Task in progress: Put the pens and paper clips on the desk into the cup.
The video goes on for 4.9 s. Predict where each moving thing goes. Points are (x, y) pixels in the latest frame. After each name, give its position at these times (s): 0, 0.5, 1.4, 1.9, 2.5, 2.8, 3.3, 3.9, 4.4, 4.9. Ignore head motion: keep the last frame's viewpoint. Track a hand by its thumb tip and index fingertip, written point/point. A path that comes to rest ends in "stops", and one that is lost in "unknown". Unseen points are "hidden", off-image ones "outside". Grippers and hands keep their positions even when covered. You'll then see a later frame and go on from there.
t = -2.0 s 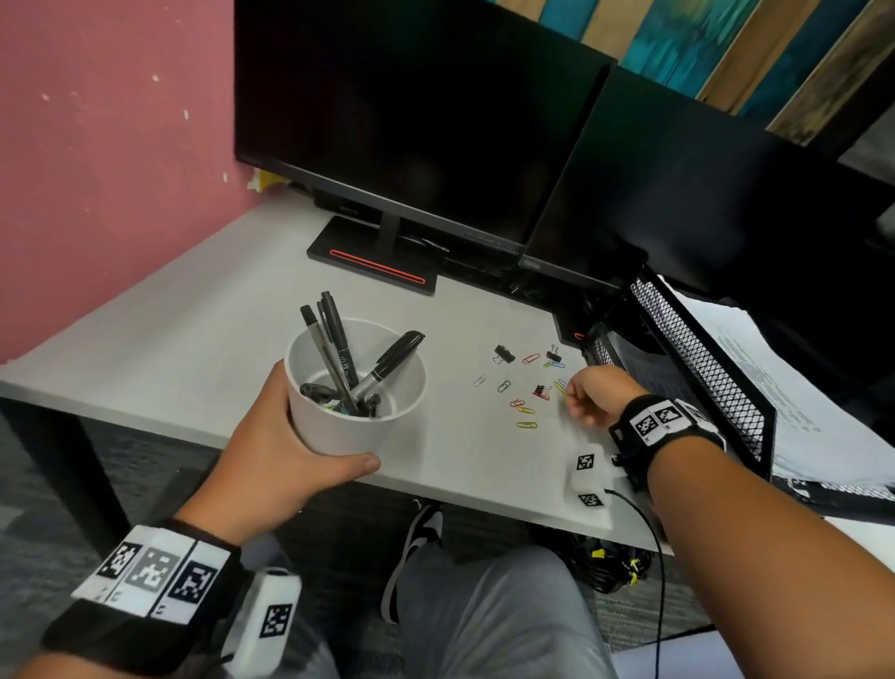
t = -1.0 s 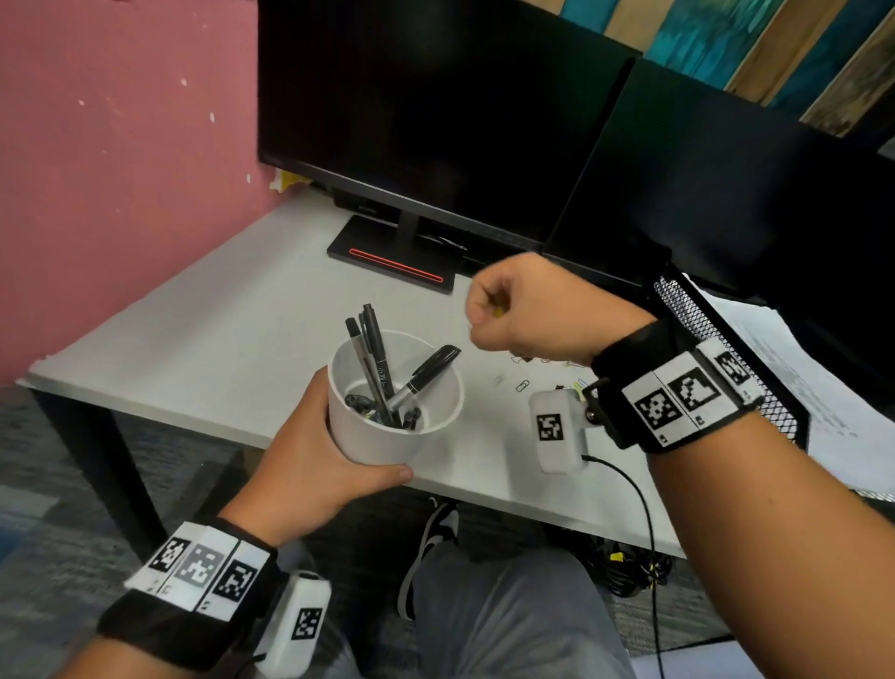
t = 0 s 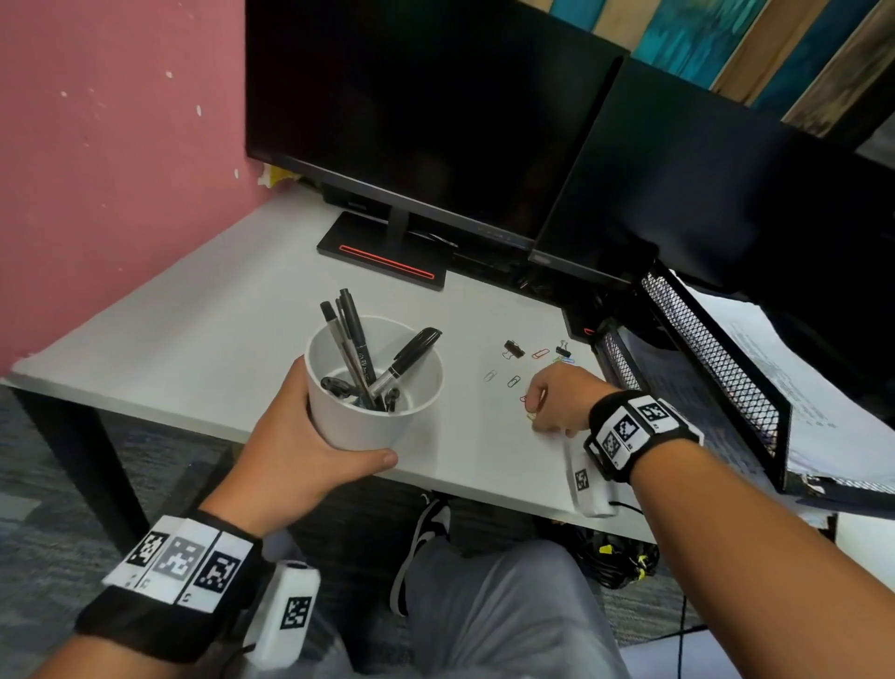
white cup with black pens: (372, 388) (365, 383) (382, 394) (373, 382) (372, 381) (369, 383) (379, 389) (391, 397) (382, 390) (383, 390)
left hand: (390, 465)/(356, 368) (385, 459)/(348, 363) (403, 472)/(365, 362) (396, 467)/(356, 363) (393, 463)/(355, 358) (389, 460)/(350, 355) (399, 470)/(362, 357) (412, 477)/(375, 352) (402, 473)/(367, 362) (400, 471)/(366, 365)
right hand: (545, 425)/(537, 418) (540, 412)/(545, 409) (415, 327)/(420, 323) (533, 358)/(524, 359) (533, 386)/(527, 395) (533, 362)/(523, 364) (522, 400)/(535, 401) (416, 339)/(385, 325) (503, 374)/(476, 373) (498, 403)/(491, 391)

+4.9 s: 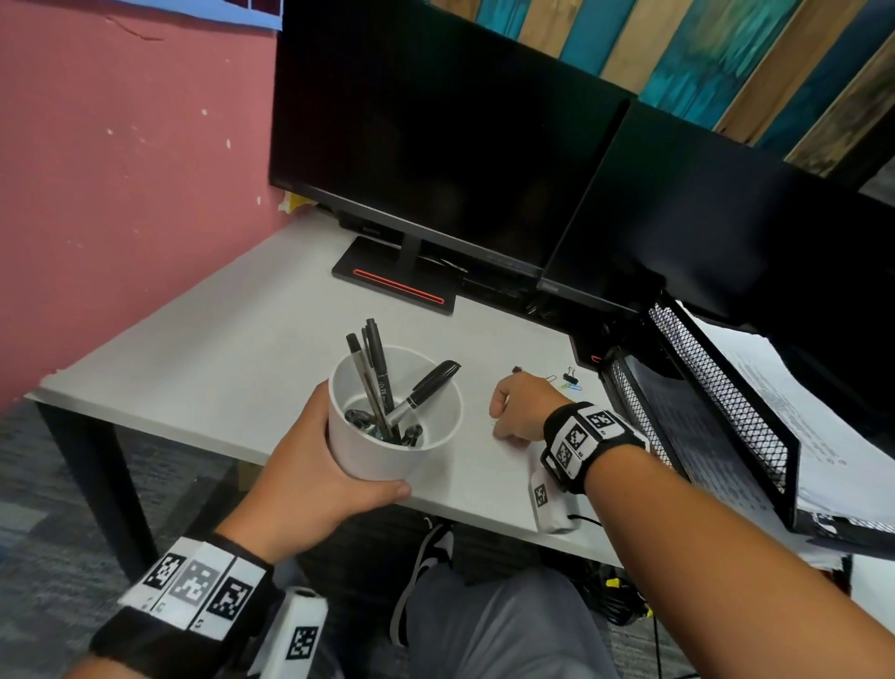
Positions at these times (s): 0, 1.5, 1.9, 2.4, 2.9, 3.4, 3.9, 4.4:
blue paper clip: hidden (580, 405) (580, 405) (580, 405) (520, 407) (460, 409) (401, 412) hidden
right hand: (505, 429)/(498, 418) (533, 358)/(543, 366) (423, 391)/(392, 392) (595, 409)/(582, 408) (584, 423)/(579, 419) (549, 368)/(545, 359) (439, 319)/(433, 301) (550, 417)/(538, 414)

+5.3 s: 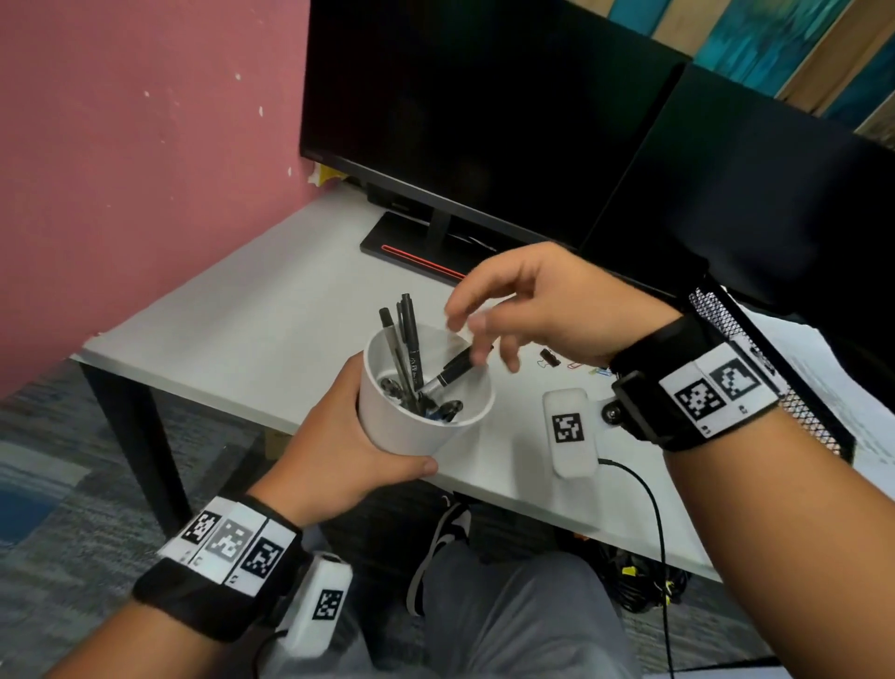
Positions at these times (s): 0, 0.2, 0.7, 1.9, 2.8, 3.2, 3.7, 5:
white cup with black pens: (425, 393) (418, 387) (410, 382) (404, 382) (412, 387) (412, 386) (408, 386) (425, 394)
large black binder clip: (548, 358) (548, 358) (533, 368) hidden hidden hidden hidden hidden
yellow-green paper clip: (600, 392) (600, 392) (600, 392) (600, 392) (600, 392) (599, 372) (599, 350) (473, 315)
small black binder clip: (599, 362) (599, 362) (599, 362) (599, 362) (599, 362) (599, 362) hidden (478, 310)
red paper clip: (576, 364) (576, 364) (576, 364) (576, 364) (576, 364) (576, 364) (576, 364) (427, 338)
left hand: (436, 471)/(407, 355) (429, 468)/(401, 355) (423, 461)/(391, 350) (418, 459)/(385, 368) (427, 465)/(398, 366) (427, 467)/(397, 369) (422, 462)/(393, 363) (439, 473)/(409, 364)
right hand: (471, 327)/(455, 321) (527, 285)/(522, 287) (543, 375)/(528, 373) (606, 363)/(600, 362) (606, 399)/(607, 408) (627, 384)/(600, 377) (620, 367)/(599, 347) (450, 331)/(449, 344)

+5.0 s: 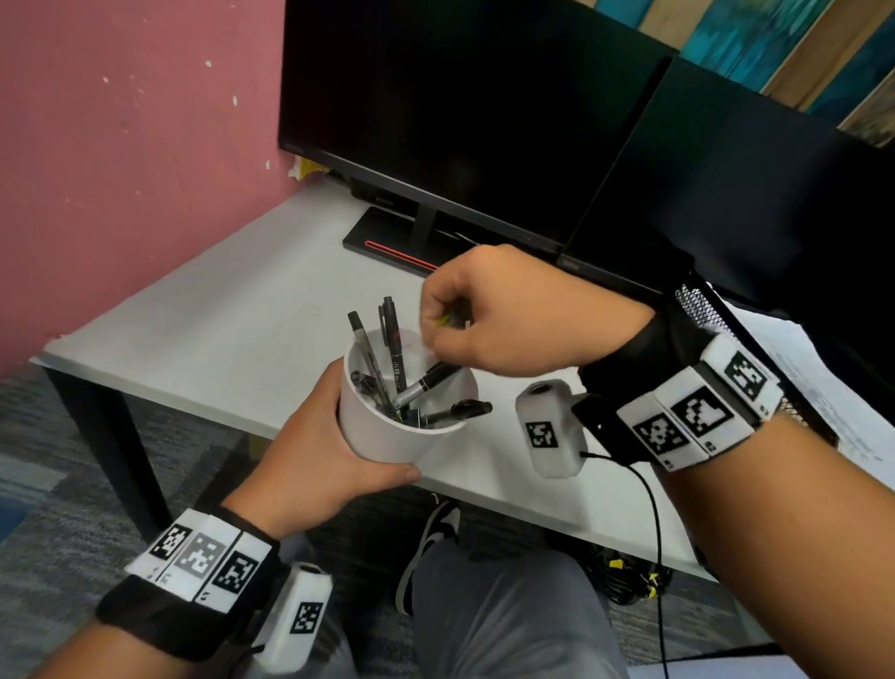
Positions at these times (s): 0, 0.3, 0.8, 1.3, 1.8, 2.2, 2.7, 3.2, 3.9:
white cup with black pens: (407, 396) (393, 389) (390, 387) (398, 392) (386, 381) (422, 379) (412, 360) (426, 365) (427, 367)
left hand: (422, 478)/(390, 365) (408, 473)/(377, 365) (408, 467)/(375, 360) (410, 470)/(379, 364) (400, 458)/(365, 362) (443, 457)/(400, 346) (437, 438)/(396, 327) (444, 442)/(409, 338) (450, 444)/(410, 338)
right hand: (431, 332)/(430, 346) (524, 260)/(501, 252) (590, 380)/(585, 382) (509, 319)/(501, 318) (474, 391)/(452, 313) (411, 421)/(460, 291) (543, 373)/(532, 342) (555, 407)/(557, 402) (511, 377)/(500, 310)

